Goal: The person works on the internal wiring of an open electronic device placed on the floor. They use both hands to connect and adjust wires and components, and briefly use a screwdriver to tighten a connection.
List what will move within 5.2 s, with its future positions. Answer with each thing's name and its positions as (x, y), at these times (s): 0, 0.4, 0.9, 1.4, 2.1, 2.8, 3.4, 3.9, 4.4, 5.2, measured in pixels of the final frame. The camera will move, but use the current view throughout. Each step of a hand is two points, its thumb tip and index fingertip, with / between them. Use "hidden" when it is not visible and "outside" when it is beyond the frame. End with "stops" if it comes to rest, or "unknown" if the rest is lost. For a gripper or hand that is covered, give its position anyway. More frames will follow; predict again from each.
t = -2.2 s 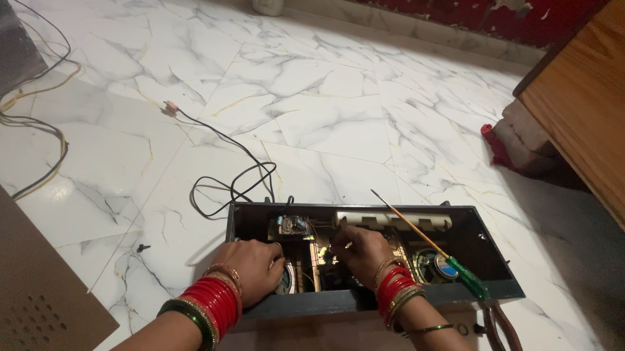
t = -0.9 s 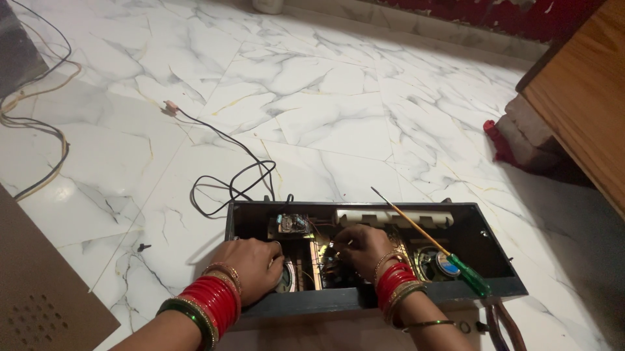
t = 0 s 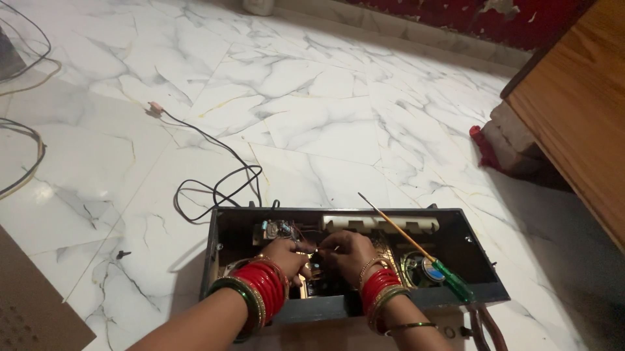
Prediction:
left hand: (305, 258)/(310, 251) (309, 258)/(311, 255) (308, 254)/(307, 257) (308, 254)/(306, 254) (304, 257)/(297, 255) (309, 248)/(309, 249) (306, 252)/(304, 258) (301, 250)/(304, 266) (304, 253)/(302, 257) (300, 265)/(305, 250)

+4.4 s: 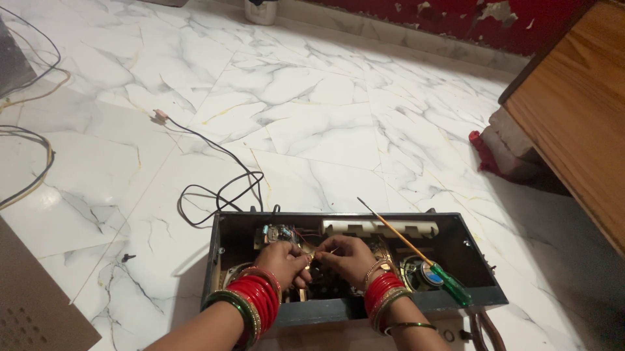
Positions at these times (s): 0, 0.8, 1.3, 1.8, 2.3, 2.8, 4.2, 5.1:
left hand: (308, 257)/(305, 260) (303, 268)/(308, 254) (306, 269)/(309, 255) (307, 271)/(309, 255) (308, 272)/(312, 254) (307, 272)/(311, 255) (315, 281)/(313, 265) (300, 273)/(309, 261)

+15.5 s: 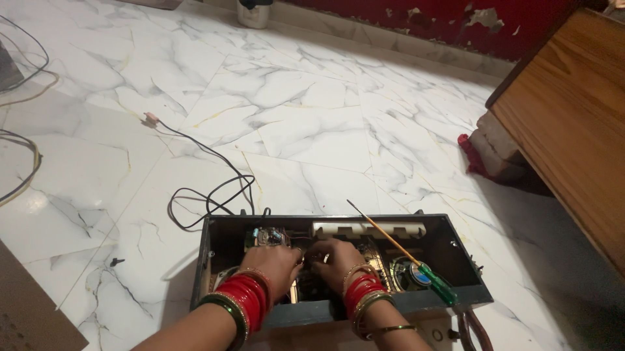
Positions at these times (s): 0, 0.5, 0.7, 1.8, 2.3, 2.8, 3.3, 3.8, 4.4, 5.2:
left hand: (300, 268)/(293, 265) (281, 269)/(286, 263) (281, 270)/(283, 264) (288, 262)/(289, 256) (285, 267)/(287, 258) (284, 270)/(284, 262) (281, 268)/(285, 258) (278, 272)/(286, 256) (275, 275)/(285, 257) (274, 277)/(292, 261)
right hand: (312, 263)/(308, 253) (313, 260)/(312, 257) (312, 261)/(310, 256) (312, 262)/(314, 258) (310, 267)/(317, 263) (316, 271)/(319, 266) (310, 258)/(313, 257) (304, 250)/(311, 251) (333, 276)/(331, 260) (337, 276)/(339, 265)

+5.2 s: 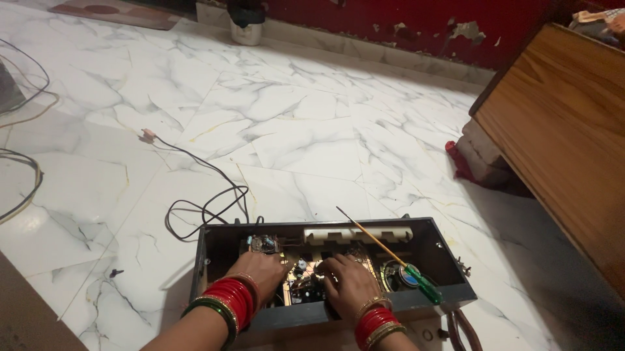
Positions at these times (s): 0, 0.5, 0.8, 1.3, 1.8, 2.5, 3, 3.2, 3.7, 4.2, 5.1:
green-handled screwdriver: (397, 259) (397, 259) (397, 259) (397, 259) (397, 259) (397, 259) (397, 259) (397, 259) (387, 254) (374, 251) (384, 270)
left hand: (263, 281)/(280, 265) (273, 282)/(280, 267) (277, 278)/(277, 265) (270, 280)/(280, 261) (278, 275)/(289, 251) (289, 264)/(292, 230) (289, 285)/(277, 246) (289, 285)/(279, 243) (282, 277)/(267, 232) (278, 277)/(266, 232) (268, 278)/(267, 273)
right hand: (324, 277)/(326, 267) (324, 278)/(325, 264) (323, 278)/(327, 262) (324, 278)/(326, 271) (322, 276)/(324, 270) (324, 280)/(328, 239) (328, 280)/(336, 243) (330, 279)/(342, 244) (390, 268)/(392, 257) (379, 259)/(383, 256) (391, 278)/(399, 271)

